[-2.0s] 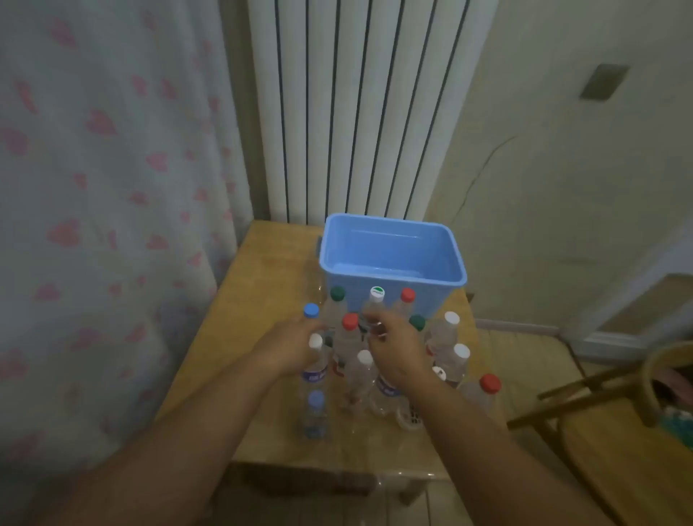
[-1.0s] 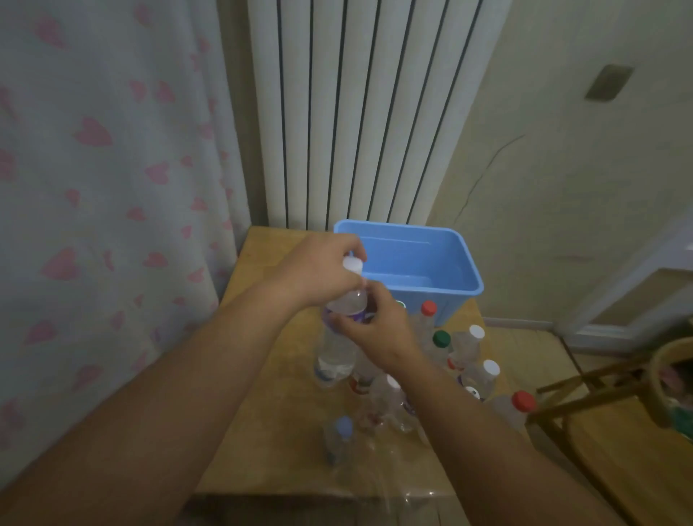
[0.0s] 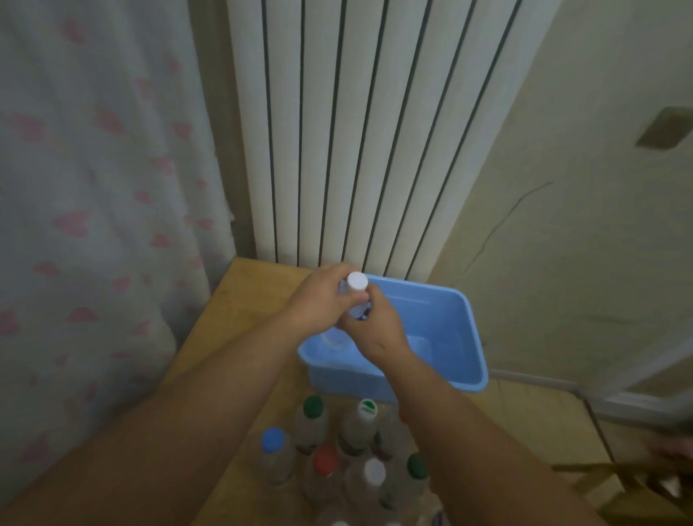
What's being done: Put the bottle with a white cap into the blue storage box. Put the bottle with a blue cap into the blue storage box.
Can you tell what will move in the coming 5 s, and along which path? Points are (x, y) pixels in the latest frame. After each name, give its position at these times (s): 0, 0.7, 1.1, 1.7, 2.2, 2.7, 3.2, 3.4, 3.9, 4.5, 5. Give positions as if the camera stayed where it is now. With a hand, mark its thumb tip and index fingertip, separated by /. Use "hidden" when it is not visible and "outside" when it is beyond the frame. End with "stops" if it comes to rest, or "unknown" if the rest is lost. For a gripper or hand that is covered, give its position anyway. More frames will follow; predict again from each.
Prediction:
white-capped bottle with purple label: (346, 311) (325, 345) stops
blue-capped bottle with blue label: (277, 457) (277, 457) (277, 457) (277, 457) (277, 457) (248, 451) (323, 317) (346, 331) (390, 288) (369, 345) (364, 352)
left hand: (366, 293)/(363, 280) (331, 341)/(329, 336) (319, 337)/(328, 319) (294, 352)/(302, 335) (268, 445)/(288, 420) (267, 410)/(276, 398) (337, 232)/(338, 217) (359, 246)/(351, 240) (411, 254)/(399, 241) (375, 336)/(372, 321) (358, 344)/(371, 317)
right hand: (333, 312)/(347, 286) (325, 347)/(329, 344) (346, 345)/(343, 334) (348, 357)/(343, 343) (321, 430)/(308, 415) (332, 423)/(319, 408) (291, 392)/(324, 349) (320, 389)/(345, 349) (380, 315)/(400, 286) (372, 349)/(371, 332) (384, 357)/(378, 344)

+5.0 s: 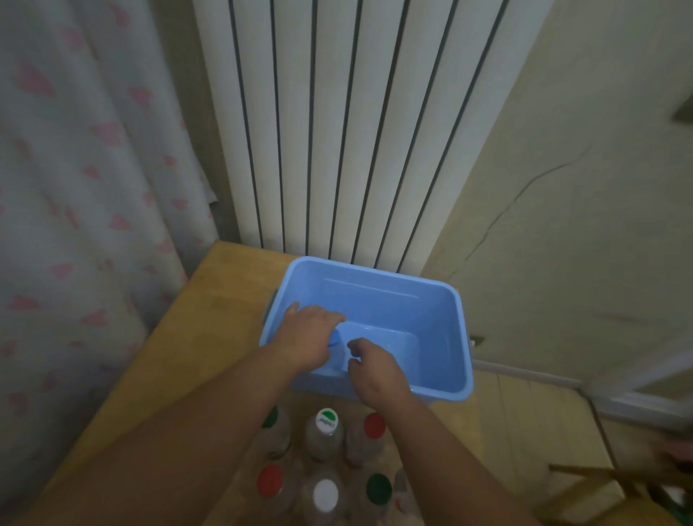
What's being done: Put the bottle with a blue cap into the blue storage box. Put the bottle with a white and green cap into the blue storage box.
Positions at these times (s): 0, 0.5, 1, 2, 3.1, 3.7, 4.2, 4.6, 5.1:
bottle with white and green cap: (324, 437) (324, 437) (310, 418) (310, 337) (369, 296) (372, 340) (367, 349) (366, 357) (365, 357)
left hand: (327, 343)/(344, 313) (321, 434)/(347, 416) (334, 376)/(344, 355) (329, 261)/(329, 250) (405, 235)/(403, 207) (392, 317)/(391, 299) (381, 347)/(380, 335) (375, 348)/(373, 333) (334, 336)/(351, 329)
right hand: (354, 359)/(350, 344) (377, 375)/(366, 362) (365, 422)/(357, 376) (270, 382)/(283, 341) (338, 327)/(371, 291) (368, 324)/(379, 305) (359, 353)/(370, 339) (370, 368)/(372, 348) (379, 355)/(378, 338)

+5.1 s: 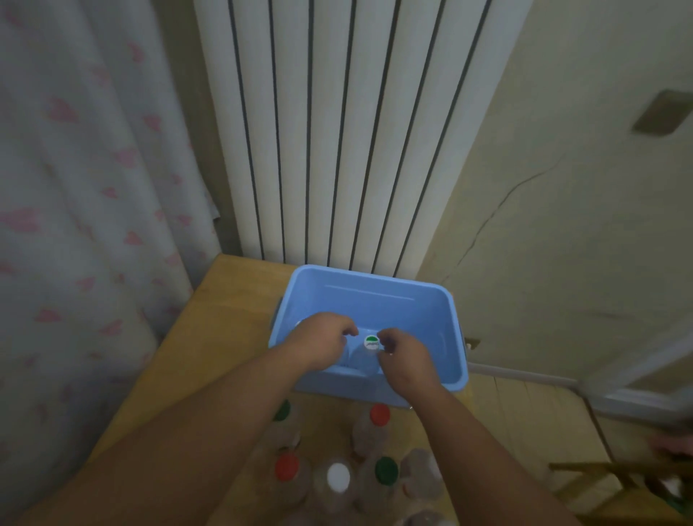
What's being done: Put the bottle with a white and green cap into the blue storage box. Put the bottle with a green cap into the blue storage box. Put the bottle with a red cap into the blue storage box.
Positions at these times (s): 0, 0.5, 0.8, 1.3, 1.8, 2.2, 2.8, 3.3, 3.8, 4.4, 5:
green-capped bottle with green and white label: (284, 425) (284, 425) (283, 429) (323, 315) (405, 287) (417, 336) (404, 360) stops
red-capped bottle with red label: (371, 431) (371, 431) (371, 431) (371, 431) (371, 431) (371, 431) (371, 431) (371, 431) (371, 431) (371, 431) (370, 414)
left hand: (340, 333)/(355, 327) (285, 383)/(309, 367) (282, 421)/(290, 409) (329, 254)/(327, 242) (432, 243)/(430, 225) (431, 311)/(432, 295) (402, 358)/(402, 346) (400, 350)/(408, 340) (393, 344)/(401, 326) (380, 383)/(394, 364) (384, 390)/(380, 385)
right hand: (381, 350)/(379, 334) (323, 394)/(320, 371) (324, 425)/(323, 403) (317, 385)/(328, 330) (386, 302)/(419, 273) (406, 334)/(427, 309) (395, 357)/(404, 354) (414, 367)/(414, 350) (418, 363)/(416, 347) (430, 410)/(413, 380) (430, 421)/(414, 400)

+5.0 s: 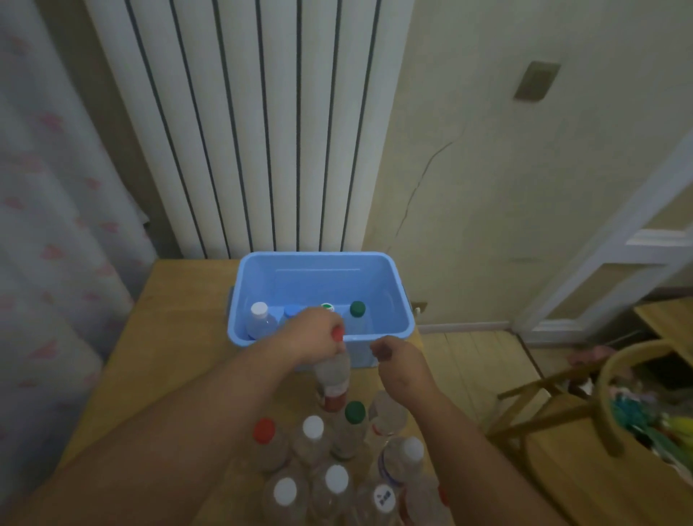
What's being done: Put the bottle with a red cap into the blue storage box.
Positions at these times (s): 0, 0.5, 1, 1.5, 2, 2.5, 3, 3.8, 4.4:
red-capped bottle with red label: (334, 371) (316, 291) (332, 292) (345, 264) (396, 263) (395, 300) (381, 318) stops
left hand: (342, 345)/(338, 341) (352, 217)/(310, 226) (354, 222)/(347, 220) (390, 191)/(344, 198) (424, 215)/(406, 215) (416, 275)/(400, 272) (396, 311)/(385, 305) (375, 298)/(382, 283) (284, 350)/(294, 336)
right hand: (385, 362)/(370, 348) (300, 315)/(326, 278) (327, 309)/(319, 259) (326, 270)/(354, 233) (380, 257)/(402, 227) (392, 296)/(399, 280) (389, 314)/(387, 308) (399, 302)/(397, 287) (304, 362)/(299, 346)

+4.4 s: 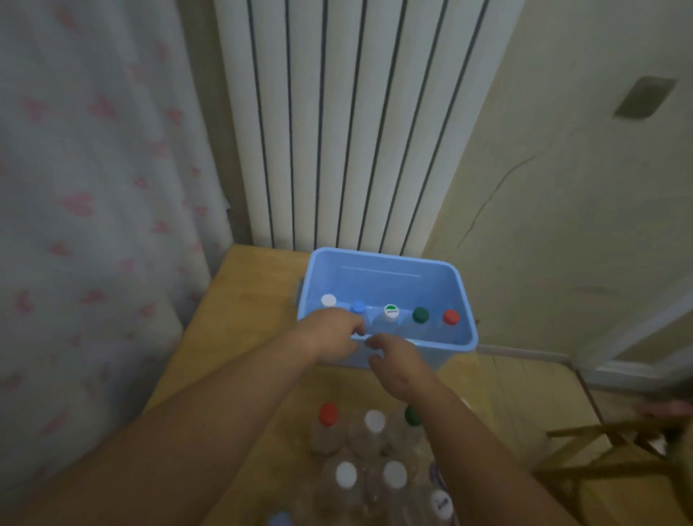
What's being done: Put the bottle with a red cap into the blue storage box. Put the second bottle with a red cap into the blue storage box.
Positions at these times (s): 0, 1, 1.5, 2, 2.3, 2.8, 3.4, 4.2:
red-capped bottle with red label: (328, 429) (337, 355) (366, 268) (373, 231) (354, 240) (338, 280) (335, 287) (341, 283)
left hand: (356, 341)/(365, 329) (359, 314)/(329, 312) (390, 197)/(361, 211) (394, 189)/(377, 184) (372, 205)/(356, 202) (350, 258)/(337, 255) (348, 275)/(333, 273) (354, 281)/(349, 279)
right hand: (373, 356)/(367, 340) (367, 383)/(354, 347) (351, 266)/(374, 238) (363, 237)/(373, 209) (343, 242)/(355, 226) (332, 278)/(338, 272) (340, 295)/(337, 284) (372, 303)/(365, 289)

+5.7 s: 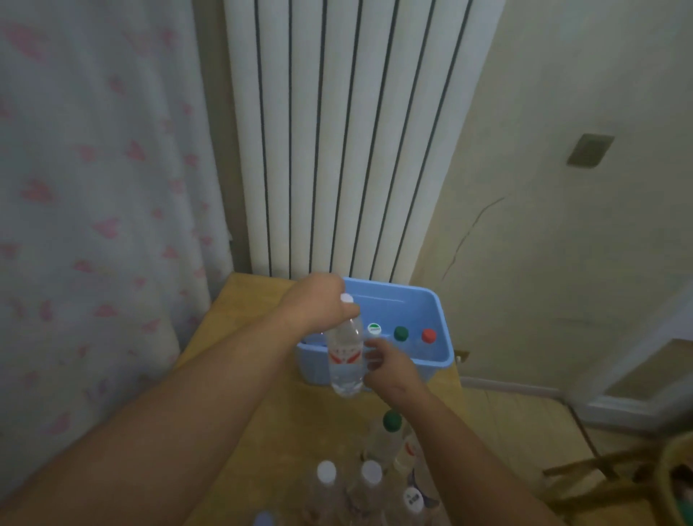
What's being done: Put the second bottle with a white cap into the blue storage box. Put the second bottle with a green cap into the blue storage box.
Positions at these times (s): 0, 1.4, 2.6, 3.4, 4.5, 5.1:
white-capped bottle with red and white label: (346, 347) (349, 303) (350, 312) (350, 312) (350, 312) hidden
green-capped bottle with green and white label: (386, 438) (386, 438) (386, 438) (386, 438) (370, 319) (361, 274)
left hand: (354, 303)/(340, 303) (361, 285)/(351, 283) (363, 305)/(357, 295) (400, 398)/(399, 385) (378, 284)/(384, 275) (384, 229)/(387, 218)
right hand: (364, 376)/(363, 346) (352, 308)/(354, 300) (374, 314)/(370, 312) (417, 395)/(406, 385) (371, 335)/(378, 293) (353, 263)/(377, 243)

